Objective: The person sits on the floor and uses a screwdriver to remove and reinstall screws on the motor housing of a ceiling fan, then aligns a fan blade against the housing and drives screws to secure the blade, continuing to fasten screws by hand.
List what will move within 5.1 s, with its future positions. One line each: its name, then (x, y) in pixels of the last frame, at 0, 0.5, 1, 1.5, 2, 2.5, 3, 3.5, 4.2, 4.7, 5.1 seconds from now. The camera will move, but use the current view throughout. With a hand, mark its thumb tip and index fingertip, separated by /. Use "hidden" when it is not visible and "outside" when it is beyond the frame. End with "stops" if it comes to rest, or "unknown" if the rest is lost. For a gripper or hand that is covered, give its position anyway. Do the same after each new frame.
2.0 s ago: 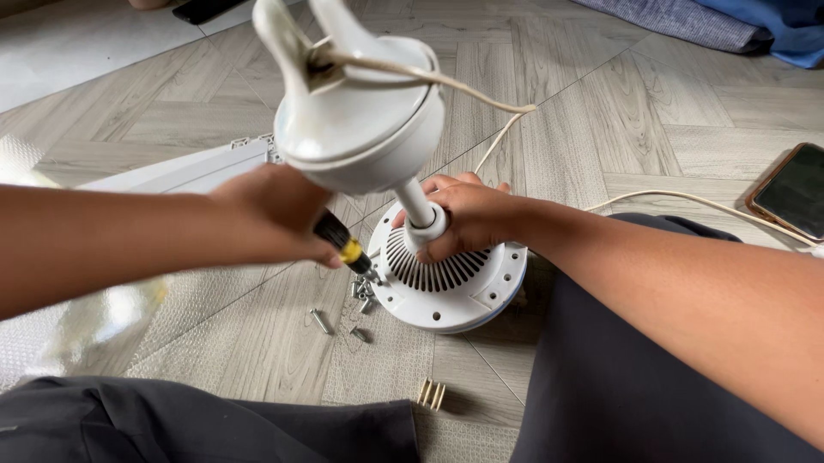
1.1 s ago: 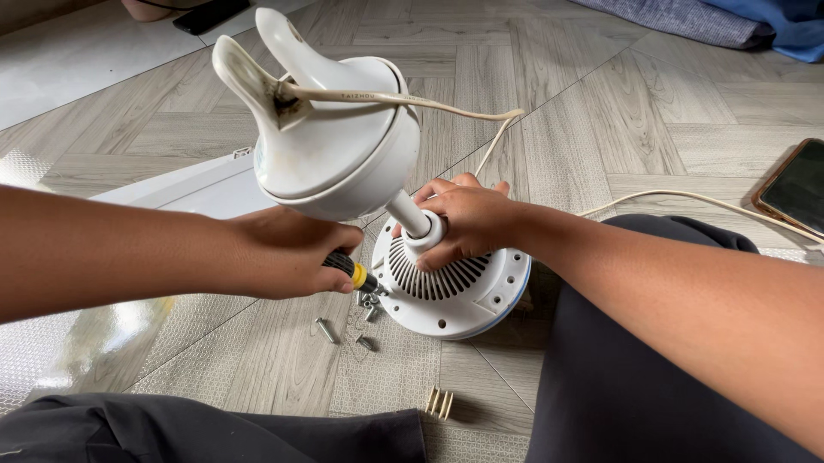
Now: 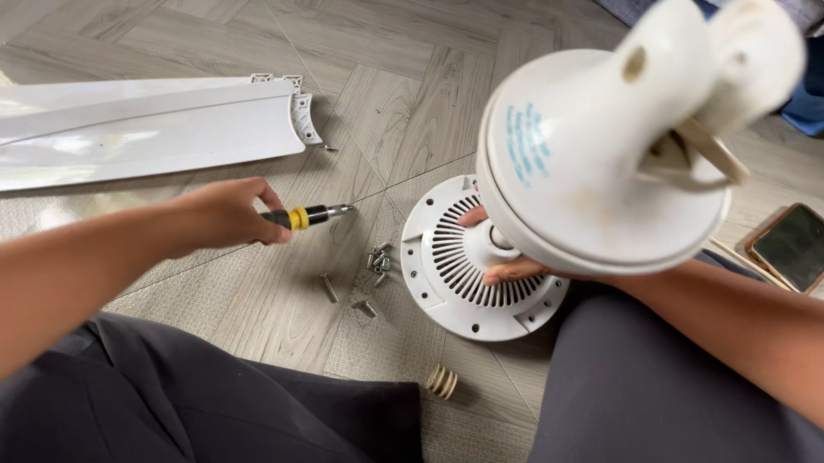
white ceiling fan motor assembly: (496, 238) (496, 249) (532, 178) (533, 171) (589, 146) (505, 126) (508, 131) (470, 140) (469, 146) stops
black and yellow screwdriver: (288, 220) (298, 234) (295, 233) (288, 219) stops
left hand: (289, 242)/(276, 221) (307, 260)/(284, 237) (303, 261)/(285, 226) (361, 229)/(373, 228) (335, 146)/(332, 145) (363, 187)/(368, 180) (318, 177)/(317, 186) (420, 195)/(418, 200) (404, 219)/(397, 217) (407, 229)/(400, 230) (407, 227)/(384, 219)
right hand: (501, 294)/(472, 231) (515, 290)/(491, 232) (492, 218)/(500, 191) (490, 204)/(499, 185) (545, 162)/(557, 157) (477, 146)/(503, 139) (475, 168)/(469, 130) (437, 178)/(447, 153) (439, 181)/(447, 164) stops

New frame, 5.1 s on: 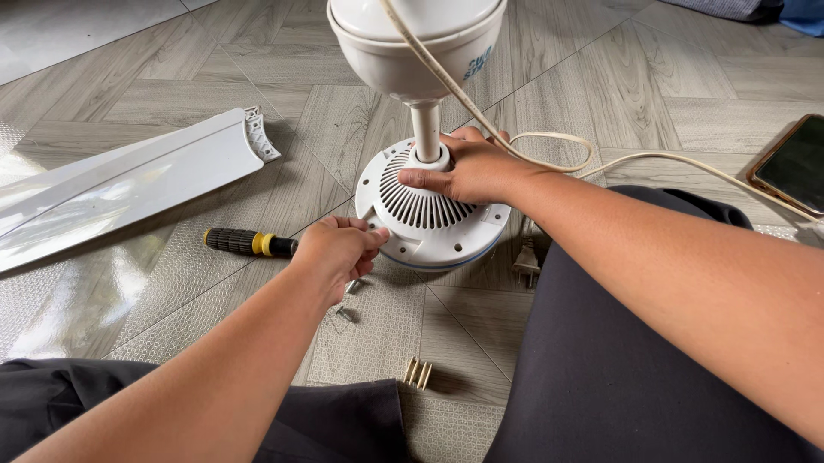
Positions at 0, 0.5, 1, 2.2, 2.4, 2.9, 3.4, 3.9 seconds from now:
white ceiling fan motor assembly: (427, 141) (429, 141) (435, 138) (440, 131) (440, 131) (418, 140) stops
black and yellow screwdriver: (257, 243) (257, 243) (265, 246) (299, 192) (301, 191) (320, 193) (348, 194) (344, 192)
small silver screw: (297, 172) (297, 172) (297, 172) (388, 230) (388, 230) (384, 240) stops
left hand: (386, 230)/(366, 226) (390, 238)/(380, 245) (280, 215)/(235, 236) (314, 163)/(300, 177) (318, 162)/(306, 175) (348, 171)/(325, 193) (355, 180)/(358, 175) (372, 167)/(350, 188)

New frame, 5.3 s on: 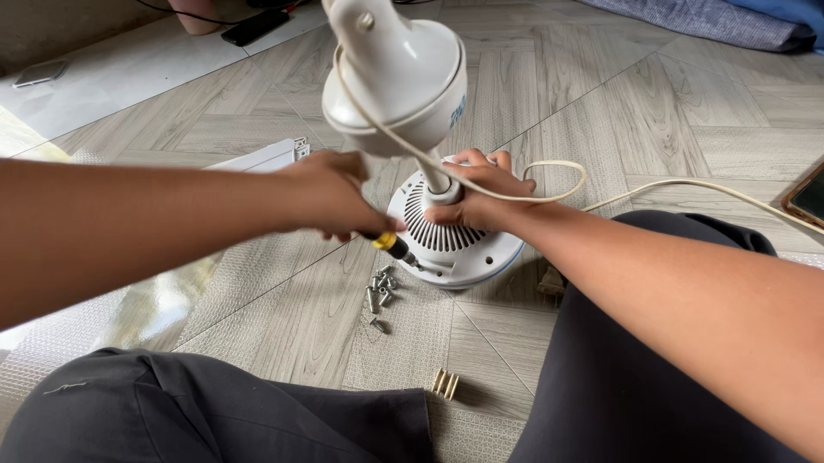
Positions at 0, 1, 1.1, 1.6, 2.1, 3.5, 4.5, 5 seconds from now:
white ceiling fan motor assembly: (435, 177) (436, 182) (446, 191) (437, 201) (431, 176) (430, 192) (419, 191) (413, 190)
black and yellow screwdriver: (381, 237) (377, 250) (380, 245) (403, 274) (364, 247) (394, 254) (406, 270) (355, 261)
small silver screw: (421, 268) (429, 275) (431, 276) (436, 279) (421, 272) (428, 283) (428, 281) (416, 284)
left hand: (382, 228)/(348, 188) (387, 232)/(376, 251) (398, 233)/(385, 250) (380, 292)/(399, 282) (376, 232)/(354, 257) (377, 268)/(413, 240) (366, 255)/(407, 265) (368, 232)/(354, 261)
right hand: (428, 226)/(435, 175) (427, 230)/(431, 181) (435, 232)/(442, 193) (432, 238)/(434, 201) (421, 226)/(433, 193) (427, 241)/(424, 197) (421, 246)/(420, 194) (413, 241)/(413, 198)

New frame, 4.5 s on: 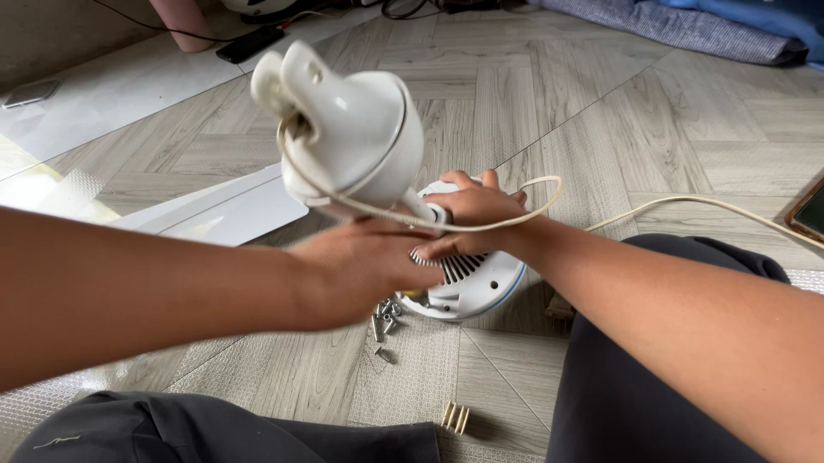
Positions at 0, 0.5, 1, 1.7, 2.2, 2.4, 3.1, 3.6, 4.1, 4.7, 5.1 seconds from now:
black and yellow screwdriver: (409, 295) (357, 287) (391, 281) (359, 298) (378, 280) (346, 300) (396, 307) (361, 313) (376, 296) (360, 299) (391, 301)
left hand: (369, 280)/(411, 290) (370, 255)/(356, 285) (359, 283)/(369, 278) (375, 282)/(348, 316) (375, 294)/(391, 267) (365, 248)/(344, 303) (380, 337)/(359, 311) (370, 293)/(352, 334) (364, 315)/(372, 283) (381, 286)/(358, 315) (390, 316)/(374, 305)
right hand: (424, 267)/(421, 213) (415, 263)/(414, 219) (424, 267)/(418, 221) (419, 261)/(417, 224) (414, 274)/(409, 226) (419, 258)/(424, 215) (417, 274)/(415, 222) (414, 266)/(413, 217) (414, 270)/(409, 223) (417, 261)/(417, 219) (419, 270)/(416, 220)

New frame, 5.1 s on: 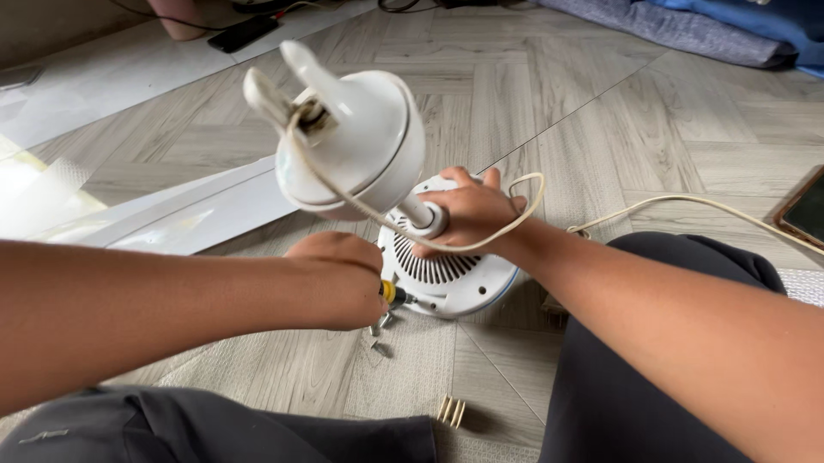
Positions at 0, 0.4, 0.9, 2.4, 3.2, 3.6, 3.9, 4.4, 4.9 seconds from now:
white ceiling fan motor assembly: (417, 213) (424, 209) (433, 197) (484, 155) (491, 153) (483, 158) (480, 162) stops
black and yellow screwdriver: (388, 293) (382, 277) (371, 268) (239, 368) stops
white fan blade: (161, 221) (161, 221) (161, 221) (161, 221) (150, 207) (244, 262) (257, 267) (253, 274) (236, 282)
left hand: (386, 309)/(369, 299) (356, 294)/(354, 268) (346, 282)/(358, 256) (323, 236)/(292, 183) (265, 104)/(259, 105) (346, 209)/(365, 186) (361, 225)/(378, 207) (359, 232)/(376, 209) (374, 211)/(377, 180)
right hand: (415, 264)/(411, 214) (422, 258)/(420, 209) (429, 249)/(430, 214) (445, 196)/(468, 176) (454, 190)/(493, 182) (442, 192)/(473, 178) (441, 199)/(475, 181) (435, 198)/(471, 176) (433, 196)/(469, 180)

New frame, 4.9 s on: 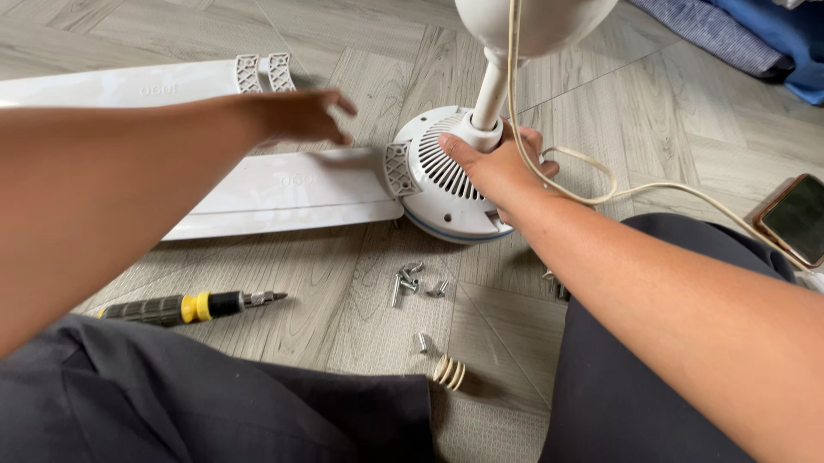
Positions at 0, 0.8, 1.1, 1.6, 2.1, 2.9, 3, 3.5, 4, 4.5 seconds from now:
white ceiling fan motor assembly: (488, 109) (479, 110) (480, 113) (477, 113) (472, 107) (465, 108) (467, 108) (463, 110) stops
black and yellow screwdriver: (188, 309) (188, 309) (188, 309) (188, 309) (188, 309) (288, 244) (315, 183) (343, 119) (361, 108) (368, 100)
left hand: (365, 149)/(369, 115) (391, 270)/(387, 265) (383, 139)/(376, 136) (388, 148)/(389, 145) (334, 131)/(321, 137) (325, 243)/(309, 217) (348, 170)/(324, 157) (359, 116)/(344, 119) (373, 106)/(361, 110) (367, 120)/(346, 99)
right hand: (436, 144)/(472, 135) (432, 150)/(475, 133) (434, 150)/(471, 128) (432, 150)/(477, 131) (434, 145)/(468, 126) (428, 149)/(468, 136) (427, 149)/(472, 130) (425, 148)/(464, 129) (425, 144)/(461, 125) (419, 143)/(454, 127)

